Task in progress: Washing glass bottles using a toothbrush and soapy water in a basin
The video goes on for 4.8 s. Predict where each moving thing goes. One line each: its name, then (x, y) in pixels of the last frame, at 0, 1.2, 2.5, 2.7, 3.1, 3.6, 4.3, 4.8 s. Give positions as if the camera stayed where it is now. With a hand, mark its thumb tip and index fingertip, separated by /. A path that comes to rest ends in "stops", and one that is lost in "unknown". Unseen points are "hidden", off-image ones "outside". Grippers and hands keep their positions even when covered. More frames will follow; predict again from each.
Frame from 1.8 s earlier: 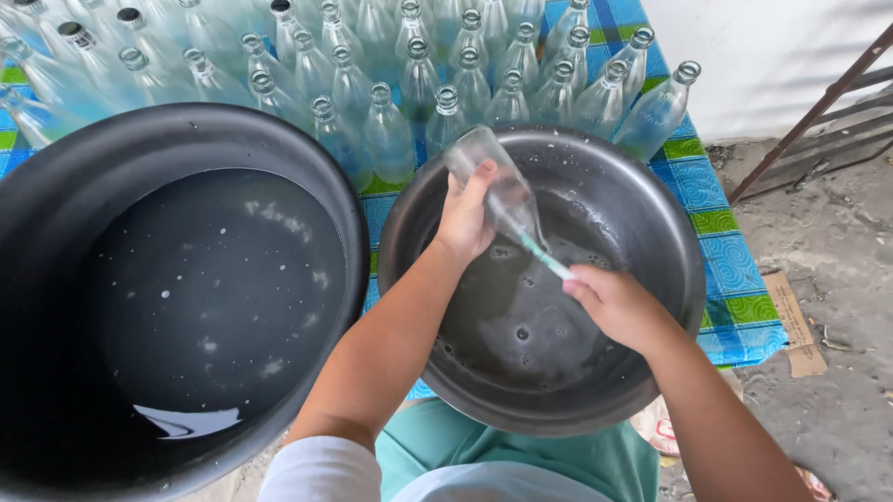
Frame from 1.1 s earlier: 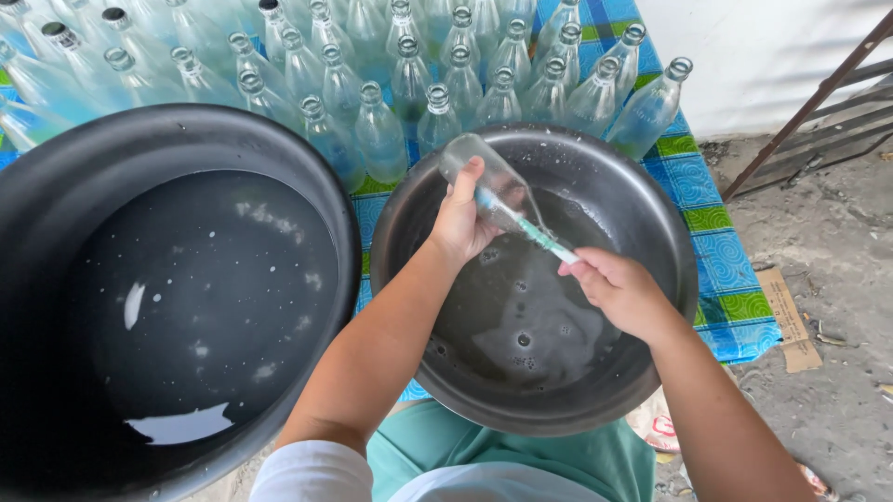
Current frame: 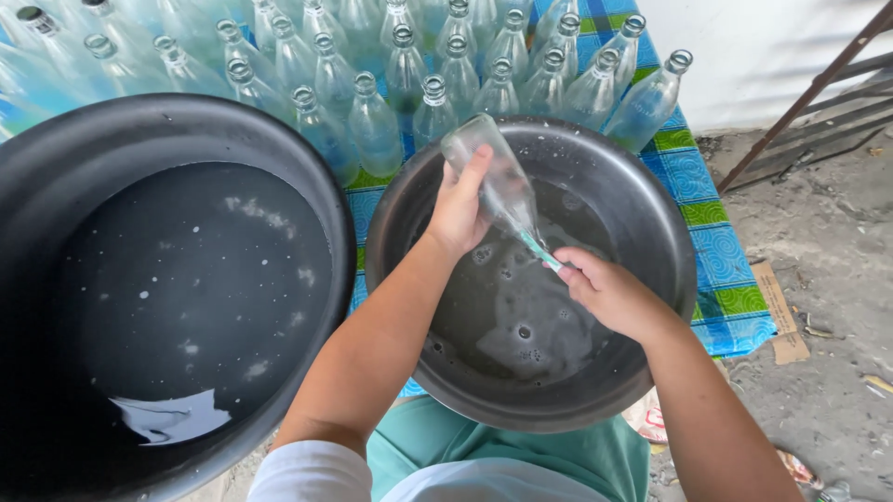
clear glass bottle: (493, 176) (493, 231) (484, 263) (496, 244) (496, 234) (492, 224) (497, 232) (505, 223)
white and green toothbrush: (539, 251) (561, 263) (558, 245) (549, 256) (541, 249) (522, 258) (551, 231) (549, 237)
left hand: (486, 146)/(472, 140) (506, 168)/(472, 193) (505, 262)/(464, 235) (506, 291)/(462, 228) (496, 270)/(470, 213) (499, 264)/(468, 222) (490, 280)/(483, 216) (510, 259)/(467, 215)
right hand: (566, 274)/(556, 262) (565, 273)/(553, 259) (555, 251)/(556, 259) (549, 260)/(547, 270) (529, 251)/(531, 263) (516, 262)/(525, 271) (542, 233)/(553, 240) (539, 242)/(554, 252)

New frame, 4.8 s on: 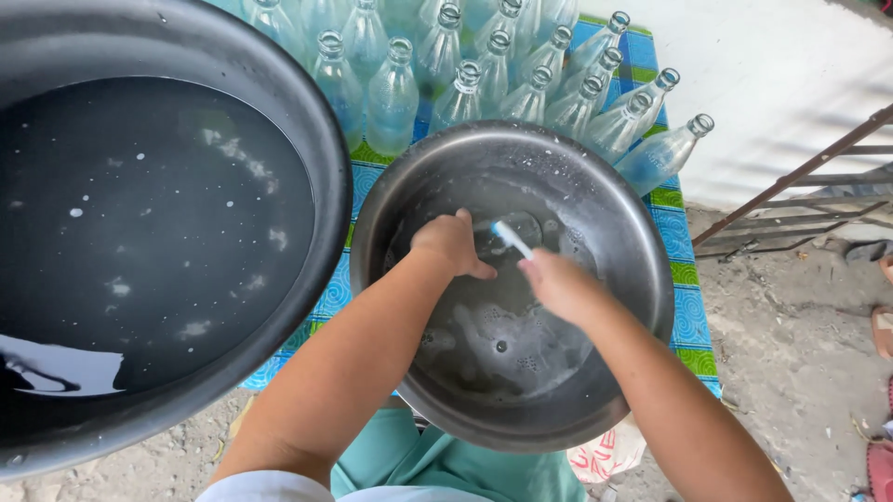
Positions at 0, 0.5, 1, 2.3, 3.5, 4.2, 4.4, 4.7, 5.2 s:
white and green toothbrush: (537, 264) (541, 259) (552, 255) (563, 226) (568, 252) (582, 249) (572, 258) (575, 255) (571, 264)
left hand: (492, 274)/(457, 219) (474, 272)/(467, 212) (467, 210)/(460, 192) (527, 242)/(497, 188) (525, 281)/(516, 193) (514, 288)/(517, 190) (514, 291)/(515, 193) (509, 292)/(515, 198) (507, 297)/(518, 206)
right hand: (527, 266)/(537, 279) (534, 264)/(539, 273) (548, 247)/(552, 274) (541, 226)/(545, 225) (528, 244)/(537, 259) (547, 235)/(549, 244) (534, 255)/(534, 262) (535, 249)/(530, 251) (523, 260)/(526, 265)

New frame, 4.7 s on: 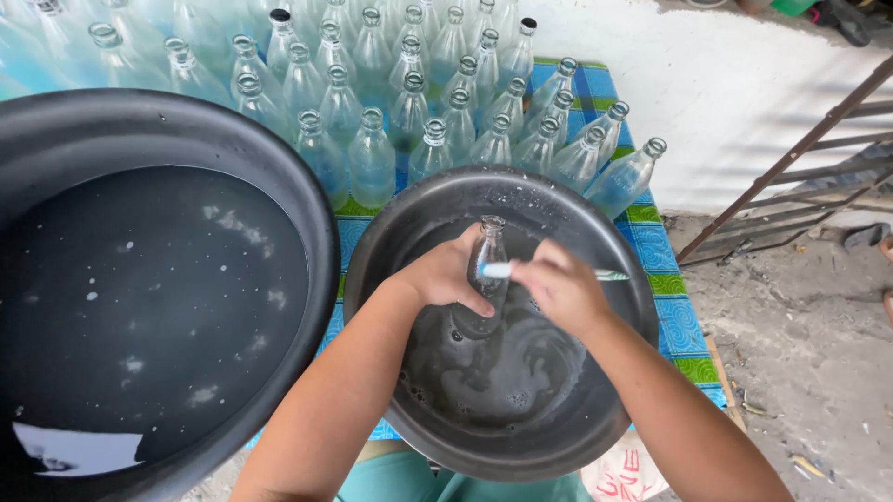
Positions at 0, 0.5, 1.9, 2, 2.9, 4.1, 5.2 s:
white and green toothbrush: (553, 273) (550, 282) (556, 280) (552, 280) (544, 285) (535, 301) (535, 310)
left hand: (497, 317)/(492, 229) (496, 322)/(495, 236) (495, 322)/(495, 243) (479, 319)/(497, 235) (493, 327)/(488, 250) (490, 330)/(482, 259) (485, 331)/(483, 260)
right hand: (516, 274)/(511, 276) (506, 285)/(509, 290) (514, 273)/(511, 284) (516, 282)/(512, 278) (504, 285)/(505, 286) (490, 311)/(496, 312) (494, 310)/(507, 315)

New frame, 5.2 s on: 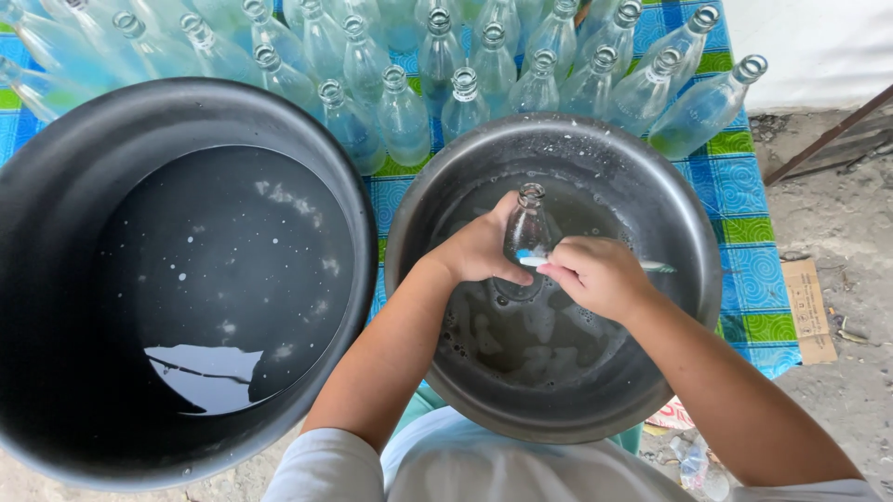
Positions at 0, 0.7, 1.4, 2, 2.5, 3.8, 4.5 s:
white and green toothbrush: (594, 264) (601, 251) (594, 265) (600, 255) (613, 248) (586, 287) (582, 292)
left hand: (536, 288)/(534, 205) (539, 289)/(534, 202) (538, 289)/(535, 201) (538, 284)/(530, 200) (535, 286)/(536, 205) (533, 291)/(526, 220) (533, 294)/(524, 221)
right hand: (546, 264)/(560, 269) (555, 242)/(569, 250) (545, 268)/(564, 273) (553, 248)/(578, 257) (562, 235)/(583, 249) (544, 286)/(567, 290) (536, 290)/(554, 298)

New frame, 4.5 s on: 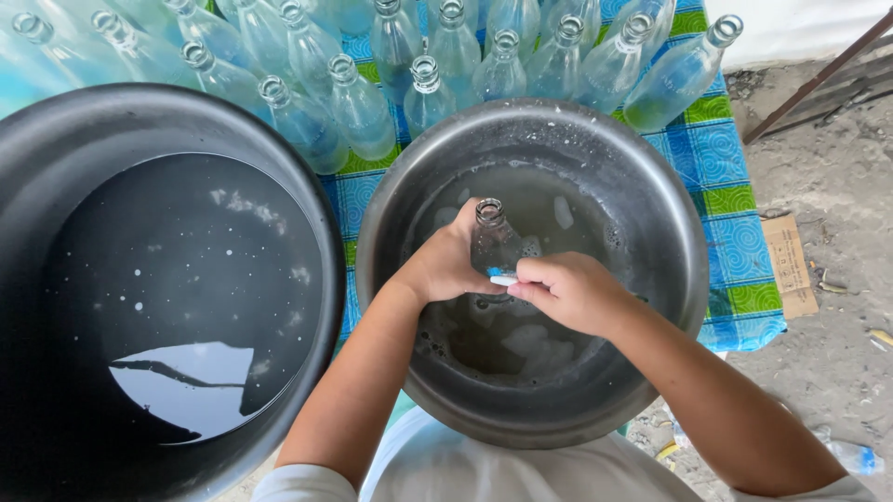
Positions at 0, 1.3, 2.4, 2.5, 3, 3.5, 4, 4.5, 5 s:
white and green toothbrush: (565, 287) (567, 237) (564, 244) (566, 230) (571, 229) (566, 233) (571, 226) (563, 239) (567, 240)
left hand: (514, 294)/(502, 215) (519, 271)/(482, 204) (517, 279)/(486, 208) (517, 275)/(486, 202) (516, 277)/(489, 202) (502, 271)/(487, 189) (517, 276)/(493, 202) stops
right hand: (517, 288)/(536, 295) (518, 253)/(518, 256) (514, 254)/(522, 258) (515, 233)/(532, 240) (525, 227)/(546, 241) (529, 227)/(536, 238) (533, 222)/(543, 236) (521, 232)/(539, 251) (524, 239)/(540, 254)

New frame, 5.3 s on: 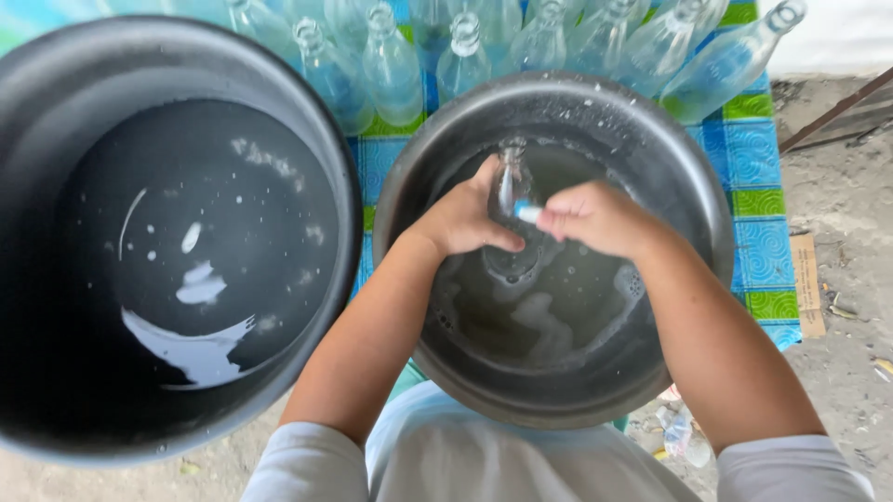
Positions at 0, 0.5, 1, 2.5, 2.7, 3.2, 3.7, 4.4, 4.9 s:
clear glass bottle: (512, 212) (513, 217) (512, 214) (517, 208) (518, 201) (521, 193) (520, 212) (512, 199) (506, 195)
white and green toothbrush: (582, 224) (576, 228) (575, 228) (563, 228) (572, 210) (578, 192) (579, 203) (572, 210) (555, 215)
left hand: (530, 253)/(514, 171) (530, 258)/(516, 180) (529, 256)/(515, 172) (536, 232)/(500, 187) (534, 230)/(495, 182) (528, 231)/(494, 178) (523, 235)/(491, 187) (513, 237)/(465, 191) (510, 243)/(463, 196)
right hand: (544, 221)/(560, 238) (533, 228)/(551, 244) (537, 228)/(549, 240) (526, 217)/(544, 242) (539, 189)/(553, 219) (552, 172)/(568, 204) (552, 183)/(562, 211) (560, 197)/(556, 189) (538, 208)/(536, 227)

